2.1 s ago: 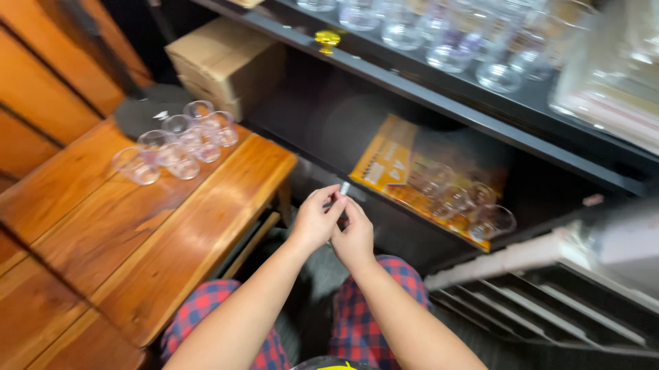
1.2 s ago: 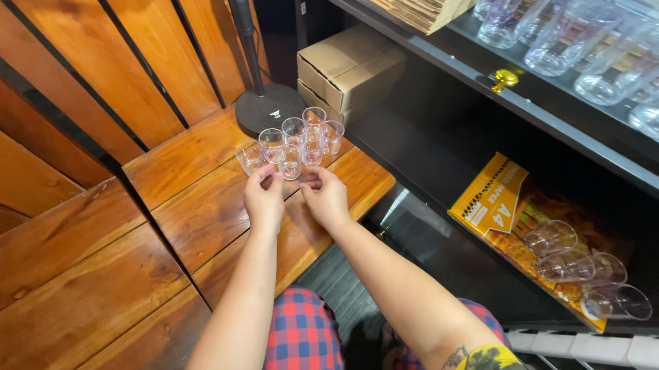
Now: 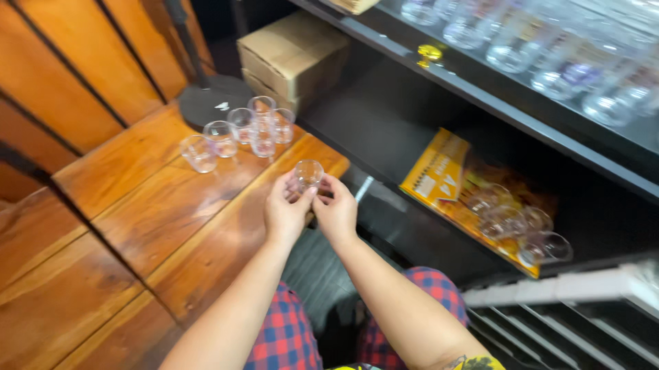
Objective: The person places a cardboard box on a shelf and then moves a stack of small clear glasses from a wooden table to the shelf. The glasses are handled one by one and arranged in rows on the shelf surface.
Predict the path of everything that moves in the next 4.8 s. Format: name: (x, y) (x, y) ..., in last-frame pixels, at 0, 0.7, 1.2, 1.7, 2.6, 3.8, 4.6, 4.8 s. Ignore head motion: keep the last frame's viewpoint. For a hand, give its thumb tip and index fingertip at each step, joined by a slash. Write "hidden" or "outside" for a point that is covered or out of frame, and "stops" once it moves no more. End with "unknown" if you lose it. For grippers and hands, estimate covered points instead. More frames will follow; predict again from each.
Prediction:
small clear shot glass: (306, 177) (457, 201) (463, 200) (463, 200) (469, 203) stops
small clear shot glass: (262, 139) (262, 139) (262, 139) (262, 139) (262, 139) (262, 139) (263, 139) (276, 145)
left hand: (316, 189)/(294, 170) (472, 218)/(456, 194) (476, 215)/(462, 194) (478, 215)/(465, 194) (380, 245)/(379, 234) (262, 159)/(258, 155) (269, 149)/(251, 137) (283, 155)/(264, 141)
right hand: (310, 194)/(321, 174) (458, 222)/(479, 208) (455, 226)/(482, 209) (455, 228)/(483, 212) (380, 247)/(379, 244) (291, 170)/(296, 160) (270, 159)/(275, 141) (279, 164)/(286, 145)

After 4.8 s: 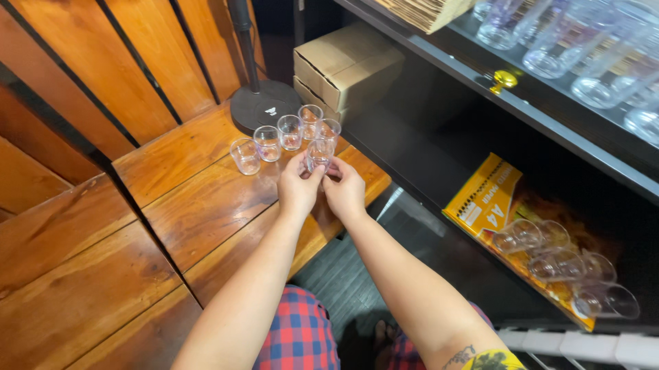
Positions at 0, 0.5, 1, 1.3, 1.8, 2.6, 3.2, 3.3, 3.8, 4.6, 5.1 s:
small clear shot glass: (319, 155) (418, 195) (482, 213) (486, 213) (503, 212) stops
left hand: (326, 166)/(308, 150) (427, 212)/(411, 190) (494, 230)/(476, 209) (496, 229)/(483, 209) (518, 225)/(501, 207) (510, 229)/(496, 214) (438, 245)/(436, 238) (420, 242)/(421, 240) (410, 235)/(413, 225) (326, 150)/(309, 136) (341, 155)/(323, 139)
right hand: (321, 175)/(330, 157) (420, 223)/(435, 202) (472, 234)/(493, 223) (482, 243)/(505, 228) (487, 253)/(507, 226) (479, 248)/(502, 227) (429, 247)/(428, 240) (420, 250)/(419, 246) (413, 237)/(409, 230) (326, 158)/(342, 138) (333, 157)/(342, 141)

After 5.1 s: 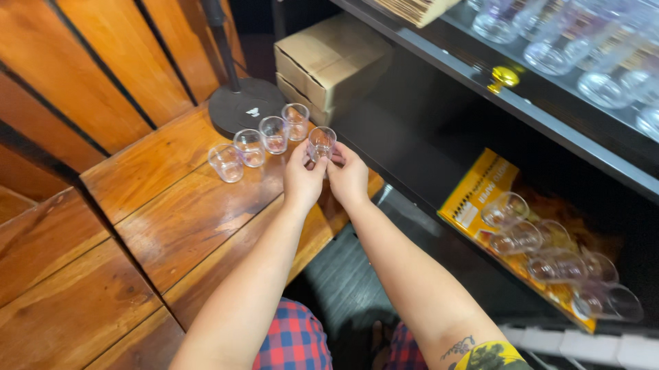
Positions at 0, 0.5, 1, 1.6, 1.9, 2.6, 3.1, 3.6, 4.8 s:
small clear shot glass: (320, 144) (423, 193) (469, 218) (475, 215) stops
left hand: (330, 157)/(311, 139) (432, 212)/(417, 186) (489, 235)/(468, 210) (496, 235)/(479, 210) (505, 238)/(487, 212) (498, 234)/(475, 203) (442, 248)/(449, 245) (399, 252)/(399, 245) (299, 136)/(289, 109)
right hand: (322, 159)/(331, 141) (427, 214)/(445, 197) (468, 241)/(496, 226) (473, 239)/(502, 226) (476, 240)/(507, 227) (480, 251)/(508, 235) (447, 258)/(455, 246) (402, 257)/(400, 253) (299, 140)/(307, 120)

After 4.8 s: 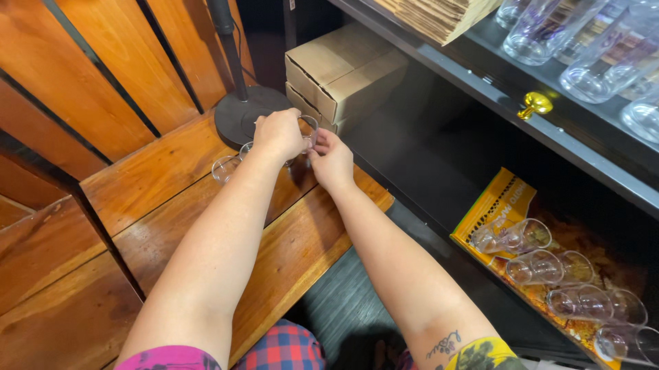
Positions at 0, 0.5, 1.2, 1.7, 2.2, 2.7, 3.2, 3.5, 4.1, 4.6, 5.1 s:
small clear shot glass: (306, 132) (341, 137) (441, 201) (454, 203) stops
small clear shot glass: (281, 146) (281, 146) (281, 146) (281, 146) (281, 146) (281, 146) (281, 146) (278, 147) (287, 144) (346, 150) (410, 184)
left hand: (308, 147)/(299, 119) (345, 153)/(337, 129) (460, 221)/(450, 190) (487, 225)/(467, 198) (495, 226)/(471, 200) (440, 233)/(422, 213) (328, 193)/(323, 178) (276, 155)/(269, 129) (286, 157)/(278, 143) (349, 173)/(344, 143) (419, 209)/(415, 178)
right hand: (308, 151)/(317, 130) (341, 163)/(357, 138) (429, 232)/(460, 213) (435, 235)/(463, 217) (439, 241)/(466, 222) (409, 248)/(437, 223) (331, 200)/(338, 178) (297, 158)/(306, 140) (292, 157)/(301, 141) (355, 169)/(367, 152) (415, 210)/(433, 191)

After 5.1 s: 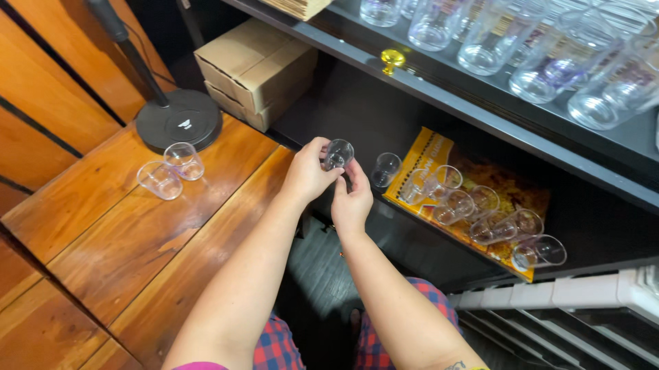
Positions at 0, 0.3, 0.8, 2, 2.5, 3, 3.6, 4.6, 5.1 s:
small clear shot glass: (337, 155) (346, 157) (355, 155) (364, 156) stops
small clear shot glass: (184, 161) (184, 161) (184, 161) (184, 161) (184, 161) (184, 161) (182, 155) (274, 130) (324, 139)
left hand: (339, 174)/(332, 147) (354, 173)/(343, 153) (366, 168)/(353, 150) (346, 177)/(334, 152) (282, 190)/(279, 177) (202, 174)/(193, 161) (179, 167)/(162, 150) (281, 147)/(262, 124) (332, 153)/(318, 134)
right hand: (339, 176)/(351, 157) (343, 186)/(364, 162) (347, 187)/(372, 165) (334, 195)/(350, 169) (269, 210)/(278, 181) (209, 185)/(205, 161) (184, 172)/(190, 152) (275, 149)/(285, 133) (316, 167)/(336, 144)

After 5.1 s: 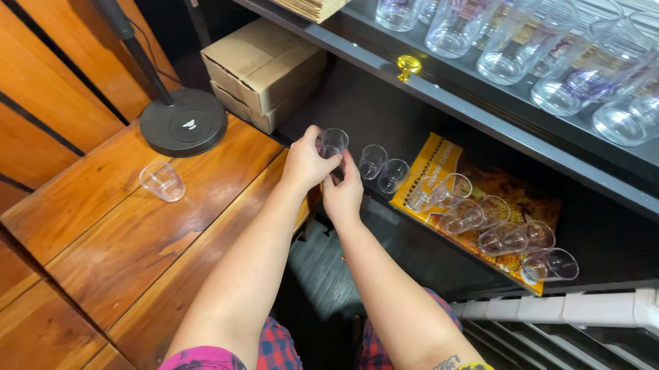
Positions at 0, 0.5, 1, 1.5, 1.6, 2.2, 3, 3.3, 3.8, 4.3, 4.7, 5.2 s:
small clear shot glass: (332, 143) (339, 148) (347, 146) stops
small clear shot glass: (162, 181) (162, 181) (162, 181) (162, 181) (162, 181) (162, 181) (162, 181) (166, 174) (182, 181) (191, 186) (232, 169) (304, 141)
left hand: (340, 158)/(326, 139) (348, 160)/(336, 141) (354, 158)/(344, 139) (356, 160)/(341, 136) (354, 162)/(334, 134) (300, 174)/(299, 169) (161, 200)/(128, 186) (167, 184)/(144, 171) (171, 194)/(158, 180) (202, 199)/(175, 182) (249, 182)/(219, 163) (316, 156)/(298, 134)
right hand: (323, 173)/(344, 149) (326, 172)/(353, 153) (327, 168)/(356, 154) (332, 171)/(358, 158) (332, 174)/(355, 159) (283, 198)/(297, 168) (182, 202)/(186, 174) (171, 194)/(165, 152) (185, 202)/(194, 171) (201, 201)/(199, 178) (240, 188)/(247, 168) (305, 171)/(319, 144)

